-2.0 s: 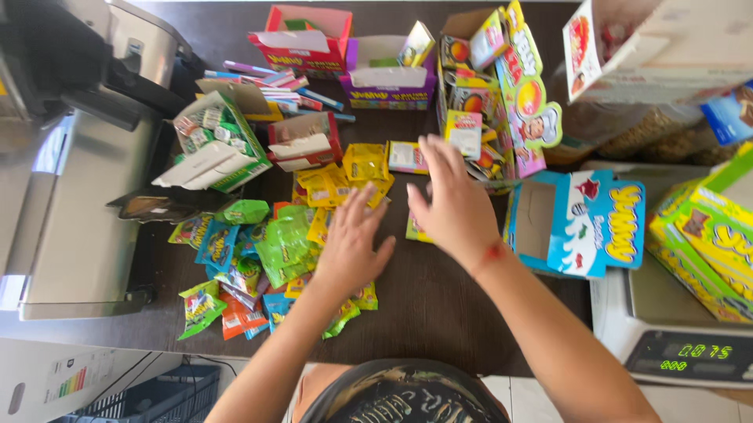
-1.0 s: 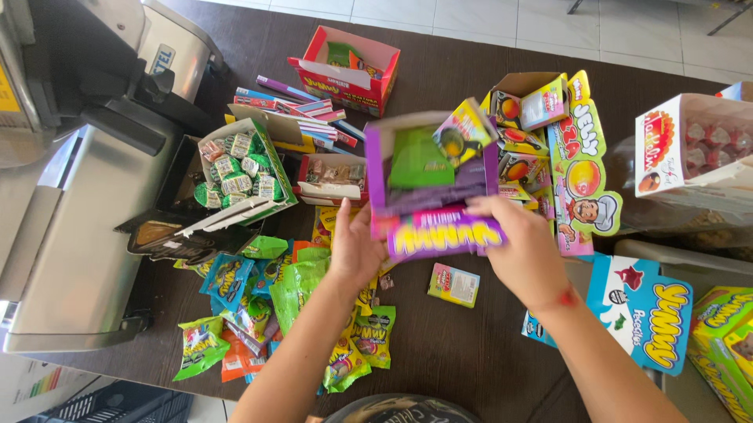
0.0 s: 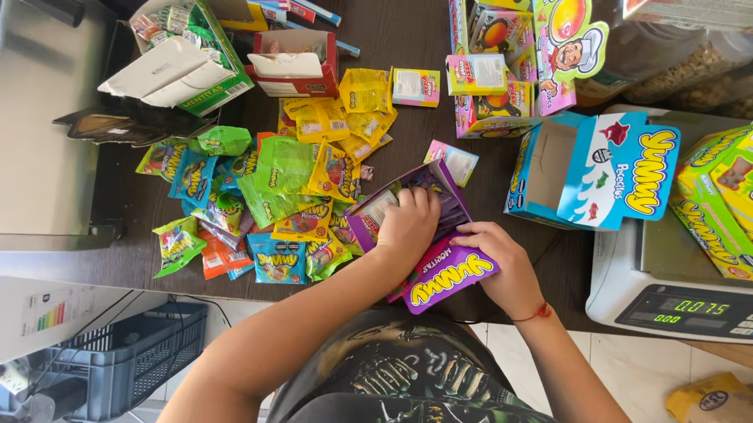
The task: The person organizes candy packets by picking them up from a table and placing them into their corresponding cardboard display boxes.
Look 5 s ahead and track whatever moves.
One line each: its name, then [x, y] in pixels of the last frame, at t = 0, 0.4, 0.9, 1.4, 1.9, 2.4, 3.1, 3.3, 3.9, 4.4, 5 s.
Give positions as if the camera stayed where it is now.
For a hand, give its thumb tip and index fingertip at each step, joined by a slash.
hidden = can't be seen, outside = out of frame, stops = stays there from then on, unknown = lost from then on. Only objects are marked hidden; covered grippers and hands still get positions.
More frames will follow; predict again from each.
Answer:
purple Yummy Moritas display box: [426, 241] [434, 231] [455, 198] [442, 196] [442, 190] [601, 182] [619, 164] [641, 150] [639, 142] stops
bunch of purple candy packets: [431, 197] [414, 208] [242, 167] [234, 170] stops
small yellow jelly pizza carton: [376, 216] [386, 195] [397, 170] [396, 164] [394, 159] [232, 149] [224, 157] stops
purple Yummy candy packet: hidden hidden [434, 207] [436, 189] [419, 182] [300, 148] [312, 149] stops
left hand: [426, 210]/[426, 193] [405, 197]/[397, 194] [253, 160]/[229, 152] [407, 198]/[407, 179] [374, 186]/[390, 156] [292, 193]/[256, 144] [544, 220]/[535, 195] [564, 211]/[557, 182] [572, 217]/[588, 143] outside outside
right hand: [459, 265]/[456, 241] [471, 257]/[466, 233] [497, 231]/[489, 216] [470, 233]/[461, 230] [480, 232]/[468, 225] [739, 193]/[731, 171] [655, 261]/[654, 210] [702, 227]/[696, 205] [677, 215]/outside [389, 219]/[377, 192] [396, 198]/[378, 185]

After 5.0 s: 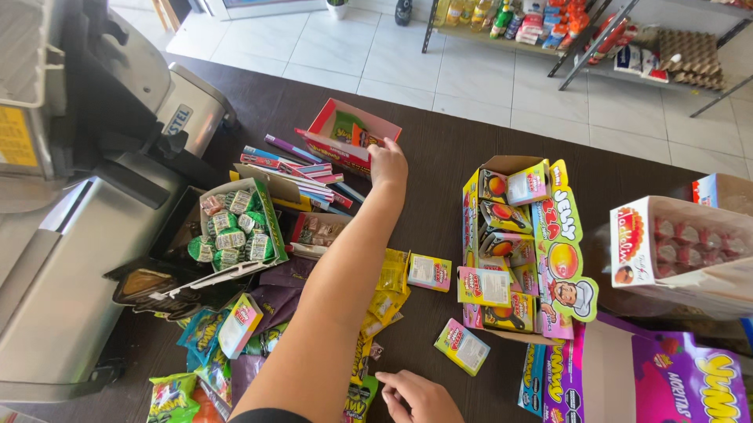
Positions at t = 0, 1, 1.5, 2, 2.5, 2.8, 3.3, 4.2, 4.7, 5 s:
red Yummy Dino display box: [349, 136] outside [448, 422] outside outside [439, 419] outside [539, 398] [647, 370] [610, 354]
bunch of orange and green candy packets: [352, 129] outside outside outside [264, 340] [261, 338] [256, 359] stops
green Yummy candy packet: [344, 126] outside hidden hidden hidden [232, 325] [254, 334] stops
left hand: [392, 172]/[395, 144] outside outside outside [265, 372]/[216, 332] [284, 373]/[257, 340] outside outside outside outside
right hand: [392, 394]/[376, 376] outside outside/[428, 414] outside outside outside outside outside outside outside

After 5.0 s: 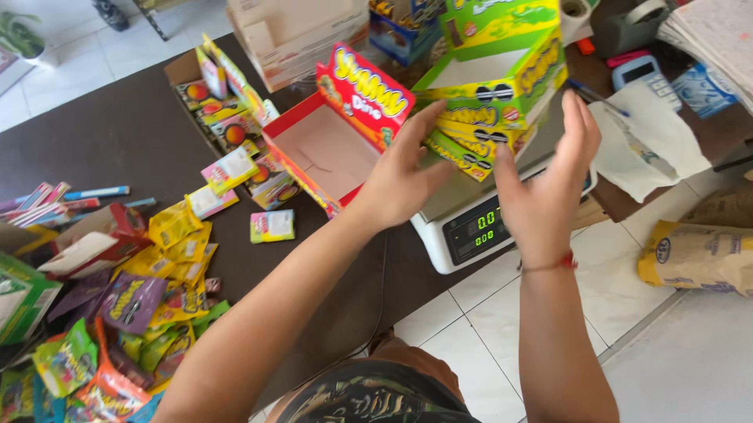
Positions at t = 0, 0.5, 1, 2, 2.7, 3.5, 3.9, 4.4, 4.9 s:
green Yummy Animalitos display box: [494, 59] [529, 37] [241, 269] [251, 267] stops
green Yummy candy packet: [68, 360] [68, 360] [68, 360] [68, 360] [68, 356] [138, 322] [145, 318] [150, 314] [161, 311]
left hand: [453, 164]/[443, 105] [516, 125]/[554, 89] [282, 313]/[292, 305] [132, 411]/[81, 404] outside/[46, 416] outside outside stops
right hand: [508, 148]/[572, 94] [513, 125]/[608, 71] [310, 289]/[300, 242] [171, 381]/[151, 386] [82, 348]/[96, 335] [129, 302]/[117, 289] [153, 308]/[129, 286] [157, 301]/[127, 287] [164, 300]/[136, 289]

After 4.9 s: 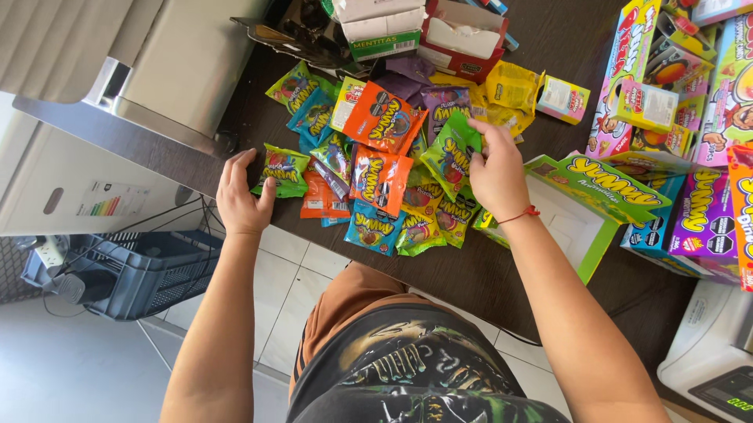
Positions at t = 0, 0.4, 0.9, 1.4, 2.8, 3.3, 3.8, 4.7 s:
green Yummy candy packet: [452, 154] [480, 162] stops
blue Yummy candy packet: [374, 228] [374, 228] [414, 224] [546, 197] [558, 185] stops
blue Yummy candy packet: [312, 118] [312, 118] [312, 118] [312, 118] [312, 118] [308, 115] [472, 172] [585, 212]
left hand: [274, 178]/[255, 153] [275, 177]/[256, 152] [274, 178]/[258, 153] [279, 176]/[265, 152] [270, 176]/[251, 150] [228, 152]/[235, 138] [452, 185]/[453, 166] [534, 242]/[526, 236]
right hand: [479, 155]/[472, 123] [399, 236]/[405, 218] [426, 244]/[430, 236] [570, 203]/[559, 197] [357, 194]/[342, 181] [319, 110]/[304, 108] [526, 146]/[514, 143] [622, 213]/[620, 216]

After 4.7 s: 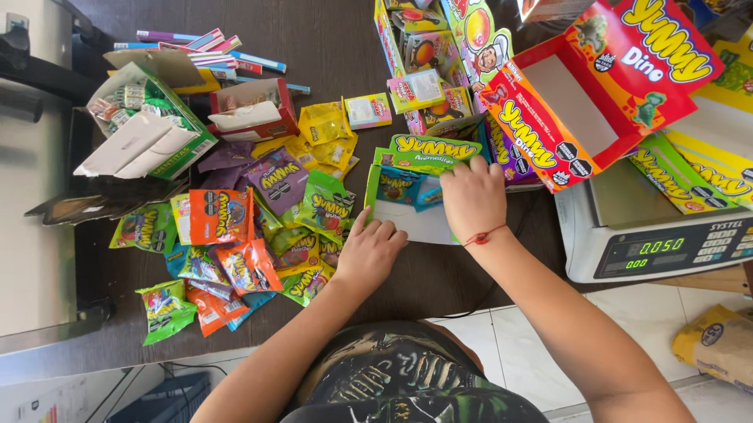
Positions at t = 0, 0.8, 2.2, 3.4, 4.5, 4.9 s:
blue Yummy candy packet: [177, 261] [177, 261] [99, 288] [396, 206] [427, 195] [427, 195]
left hand: [405, 241]/[397, 239] [345, 273]/[356, 257] [86, 262]/[58, 256] [372, 201]/[373, 193] [196, 309]/[193, 299] [221, 275]/[199, 255]
right hand: [450, 181]/[451, 183] [391, 210]/[401, 210] [177, 264]/[177, 249] [399, 219]/[419, 216] [216, 273]/[207, 262] [213, 235]/[227, 225]

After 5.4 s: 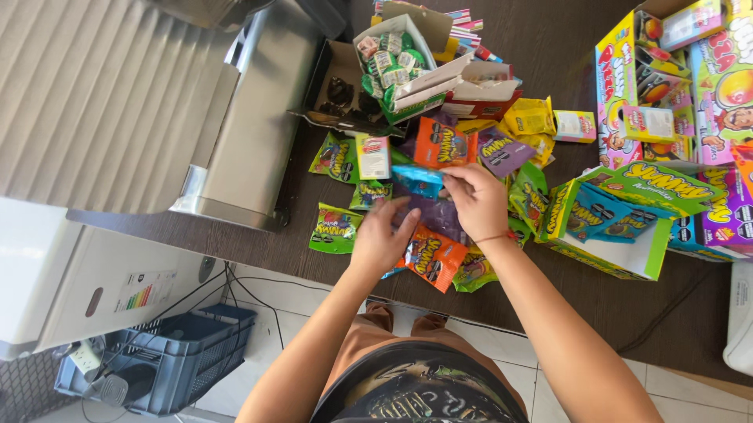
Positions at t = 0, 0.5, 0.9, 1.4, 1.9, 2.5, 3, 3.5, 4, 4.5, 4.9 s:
blue Yummy candy packet: [419, 180] [500, 229] [649, 225] [628, 229] [623, 227] [623, 227] [623, 227] [623, 227] [623, 227] hidden hidden
blue Yummy candy packet: hidden [416, 179] [416, 179] [416, 179] [416, 179] [401, 175] [404, 167] [510, 216] [610, 247] [634, 223] [584, 226]
left hand: [419, 216]/[409, 203] [502, 257]/[500, 231] [620, 231]/[600, 225] [604, 234]/[615, 196] [436, 201]/[434, 196] [416, 241]/[411, 228] [431, 211]/[396, 175] [457, 211]/[468, 210] [585, 243]/[574, 223] [590, 244]/[585, 212] [571, 260]/[582, 241]
right hand: [441, 177]/[439, 173] [540, 237]/[532, 203] [674, 231]/[697, 208] [666, 259]/[690, 241] [529, 247]/[531, 225] [413, 185]/[417, 191] [420, 181]/[417, 182] [547, 199]/[573, 165] [637, 244]/[636, 204] [659, 217]/[656, 207] [597, 224]/[606, 212]

